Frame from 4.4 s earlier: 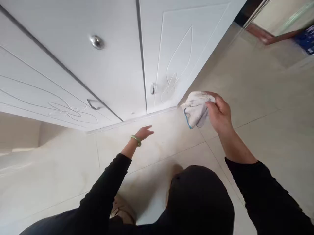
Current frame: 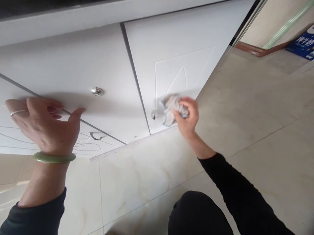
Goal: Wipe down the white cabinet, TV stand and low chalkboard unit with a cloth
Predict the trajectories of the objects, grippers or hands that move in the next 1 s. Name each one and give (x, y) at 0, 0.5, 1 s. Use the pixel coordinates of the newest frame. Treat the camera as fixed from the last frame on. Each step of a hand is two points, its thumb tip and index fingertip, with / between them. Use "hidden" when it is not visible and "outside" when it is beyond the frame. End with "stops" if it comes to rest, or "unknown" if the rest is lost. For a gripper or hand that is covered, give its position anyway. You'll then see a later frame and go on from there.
white cloth with blue trim: (172, 110) (161, 108) (158, 122)
right hand: (175, 110)/(178, 105) (158, 109)/(158, 104) (160, 121)/(157, 119)

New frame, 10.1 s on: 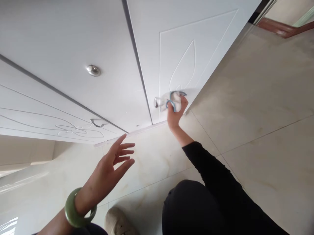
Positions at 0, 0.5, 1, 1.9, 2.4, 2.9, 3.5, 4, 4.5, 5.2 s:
white cloth with blue trim: (173, 101) (167, 120) (186, 103) (157, 121) (155, 121) (152, 112) (162, 100) (162, 122) (162, 120) (162, 117)
left hand: (132, 158)/(126, 135) (126, 158)/(122, 145) (121, 160)/(117, 146) (122, 165)/(119, 148) (121, 167)/(120, 149) (123, 165)/(121, 147) (121, 164)/(119, 145) (119, 188)/(124, 162) (100, 216)/(111, 178) (114, 222)/(123, 186)
right hand: (170, 105)/(175, 99) (165, 120)/(168, 117) (181, 105)/(189, 97) (160, 126)/(158, 118) (157, 123)/(155, 117) (151, 115)/(152, 110) (162, 105)/(163, 93) (161, 119)/(162, 116) unknown

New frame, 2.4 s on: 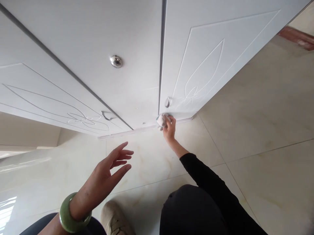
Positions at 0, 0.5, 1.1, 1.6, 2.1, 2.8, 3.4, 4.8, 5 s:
white cloth with blue trim: (162, 121) (161, 110) (174, 100) (168, 122) (169, 120) (169, 117) (145, 125) (125, 117) (131, 133)
left hand: (129, 162)/(127, 144) (131, 160)/(128, 142) (129, 159)/(127, 140) (127, 183)/(132, 157) (107, 208)/(119, 171) (119, 216)/(130, 181) (124, 204)/(133, 175) (120, 214)/(127, 179) (122, 214)/(131, 181)
right hand: (164, 122)/(163, 116) (160, 114)/(161, 108) (173, 104)/(176, 93) (167, 119)/(169, 116) unknown

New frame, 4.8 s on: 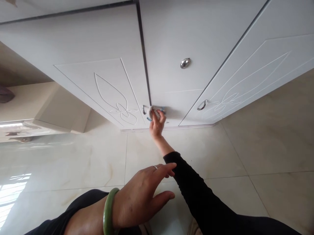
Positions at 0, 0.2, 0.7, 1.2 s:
white cloth with blue trim: (155, 112) (156, 128) (179, 108) (166, 96)
right hand: (154, 119)/(150, 111) (159, 128)/(154, 122) (170, 114)/(174, 108) (163, 109)/(159, 100)

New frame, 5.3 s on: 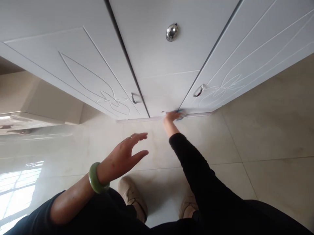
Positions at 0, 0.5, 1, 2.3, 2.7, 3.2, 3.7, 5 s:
white cloth with blue trim: hidden hidden (125, 120) (142, 125) (145, 136) (129, 115) (137, 107) (155, 128)
left hand: (147, 150)/(147, 134) (148, 174)/(147, 149) (112, 121)/(109, 113) (142, 125)/(140, 116) (137, 124)/(136, 128) (127, 109)/(123, 104) (134, 106)/(133, 100) (140, 112)/(139, 111)

